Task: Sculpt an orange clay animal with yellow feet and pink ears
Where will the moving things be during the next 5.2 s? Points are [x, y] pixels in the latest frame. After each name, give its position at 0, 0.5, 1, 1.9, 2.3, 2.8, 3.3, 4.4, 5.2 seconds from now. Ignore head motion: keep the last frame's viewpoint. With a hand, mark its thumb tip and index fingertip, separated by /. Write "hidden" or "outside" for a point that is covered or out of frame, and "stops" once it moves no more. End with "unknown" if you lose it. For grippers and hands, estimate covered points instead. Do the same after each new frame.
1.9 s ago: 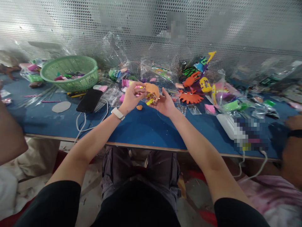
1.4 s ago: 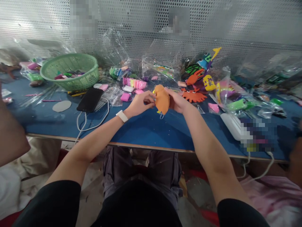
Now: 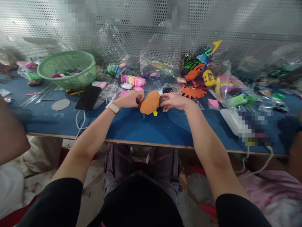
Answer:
orange clay animal with yellow feet: [151, 103] [150, 102] [150, 102] [151, 101] [150, 101] [149, 102] [150, 102] [150, 103] [155, 91]
left hand: [140, 107]/[139, 102] [139, 107]/[138, 102] [140, 108]/[139, 102] [141, 108]/[139, 102] [140, 108]/[139, 102] [139, 108]/[138, 102] [141, 107]/[140, 102] [129, 90]/[129, 90] [121, 77]/[119, 78]
right hand: [158, 107]/[158, 101] [157, 108]/[153, 102] [157, 105]/[158, 103] [151, 112]/[156, 112] [156, 114]/[157, 112] [156, 114]/[157, 112] [163, 103]/[162, 103] [150, 110]/[142, 105] [162, 90]/[158, 84]

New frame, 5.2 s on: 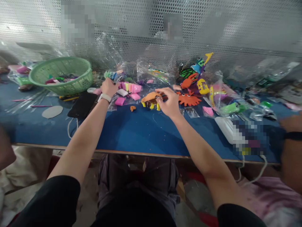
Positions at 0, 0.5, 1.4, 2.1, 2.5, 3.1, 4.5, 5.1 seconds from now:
orange clay animal with yellow feet: [151, 99] [158, 102] [150, 118] stops
plastic packet of pale yellow clay: [130, 87] [130, 87] [130, 87] [128, 88] [126, 87] [132, 80] [156, 98] [156, 95]
left hand: [118, 83]/[116, 85] [122, 86]/[125, 79] [121, 85]/[124, 86] [126, 88]/[127, 89] [123, 86]/[122, 89] [125, 72]/[127, 76] [157, 98]/[149, 102] [157, 96]/[151, 101]
right hand: [158, 98]/[154, 92] [159, 88]/[160, 89] [156, 92]/[160, 98] [156, 93]/[159, 99] [160, 91]/[161, 98] [158, 93]/[159, 88] [151, 100]/[152, 96] [156, 97]/[156, 94]

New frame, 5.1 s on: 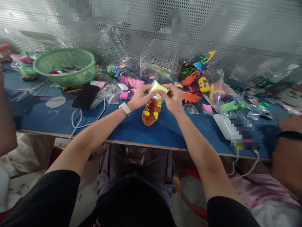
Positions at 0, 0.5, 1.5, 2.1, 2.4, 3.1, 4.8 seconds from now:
plastic packet of pale yellow clay: [159, 88] [161, 92] [160, 93] [160, 92] [164, 91] [157, 77] [163, 85]
left hand: [160, 90]/[153, 95] [161, 92]/[151, 97] [163, 94]/[150, 97] [159, 87]/[149, 97] [162, 91]/[150, 97] [151, 80]/[147, 88] [155, 88]/[153, 90]
right hand: [159, 91]/[158, 89] [166, 86]/[160, 90] [164, 86]/[159, 93] [163, 87]/[162, 94] [174, 83]/[165, 92] [169, 84]/[170, 84] [162, 89]/[165, 73]

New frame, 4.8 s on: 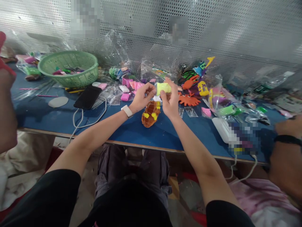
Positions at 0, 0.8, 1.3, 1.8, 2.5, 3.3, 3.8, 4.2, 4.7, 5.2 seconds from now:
plastic packet of pale yellow clay: [163, 88] [155, 85] [152, 86] [156, 87] [156, 87] [157, 89] [156, 92] [157, 92] [156, 93] [155, 90]
left hand: [155, 90]/[154, 93] [156, 94]/[157, 95] [155, 96]/[156, 98] [156, 97]/[157, 98] [155, 96]/[155, 99] [153, 97]/[152, 100] [153, 100]/[148, 104] [153, 99]/[147, 104] [153, 101]/[148, 105] [151, 98]/[147, 102]
right hand: [162, 92]/[165, 77] [156, 93]/[159, 93] [152, 96]/[157, 96] [153, 99]/[157, 97] [154, 99]/[156, 97] [154, 99]/[154, 104] [154, 100]/[157, 105] [155, 99]/[158, 104] [157, 98]/[161, 103] [158, 94]/[163, 100]

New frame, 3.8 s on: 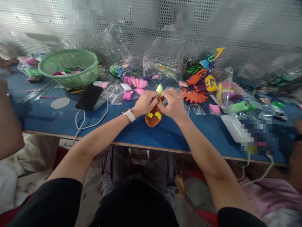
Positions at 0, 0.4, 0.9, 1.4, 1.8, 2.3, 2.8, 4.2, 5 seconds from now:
plastic packet of pale yellow clay: [159, 90] [161, 89] [159, 90] [159, 87] [161, 90] [155, 87] [151, 88] [153, 96] [144, 88]
left hand: [156, 97]/[152, 102] [157, 97]/[151, 102] [157, 99]/[152, 103] [154, 96]/[150, 101] [158, 100]/[159, 89] [157, 87]/[157, 86] [152, 84]/[154, 87] [152, 83]/[153, 94] [140, 74]/[139, 87]
right hand: [158, 98]/[162, 103] [159, 97]/[162, 103] [161, 96]/[165, 101] [162, 91]/[167, 97] [165, 91]/[169, 97] [165, 89]/[164, 90] [155, 99]/[154, 88] [149, 106]/[150, 99] [161, 90]/[164, 95]

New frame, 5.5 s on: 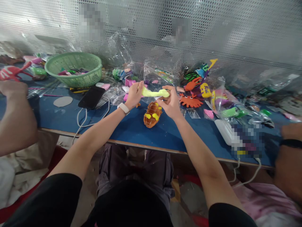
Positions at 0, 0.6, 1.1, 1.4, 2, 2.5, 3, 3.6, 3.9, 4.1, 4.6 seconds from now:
plastic packet of pale yellow clay: [146, 92] [147, 91] [132, 85] [129, 87] [121, 93] stops
lump of pale yellow clay: [163, 93] [166, 94] [182, 92] [178, 94] [172, 99] [168, 103] [176, 97] [160, 96] [158, 97] [158, 97] [179, 85]
left hand: [143, 80]/[141, 91] [141, 79]/[139, 90] [129, 73]/[123, 86] unknown
right hand: [155, 99]/[161, 89] [162, 91]/[159, 91] [175, 86]/[181, 91] [175, 85]/[172, 90] [164, 91]/[166, 90] [173, 90]/[162, 102] [181, 82]/[169, 98] [152, 105]/[158, 85] [152, 102]/[154, 89] [154, 100]/[156, 94] [181, 83]/[179, 88]

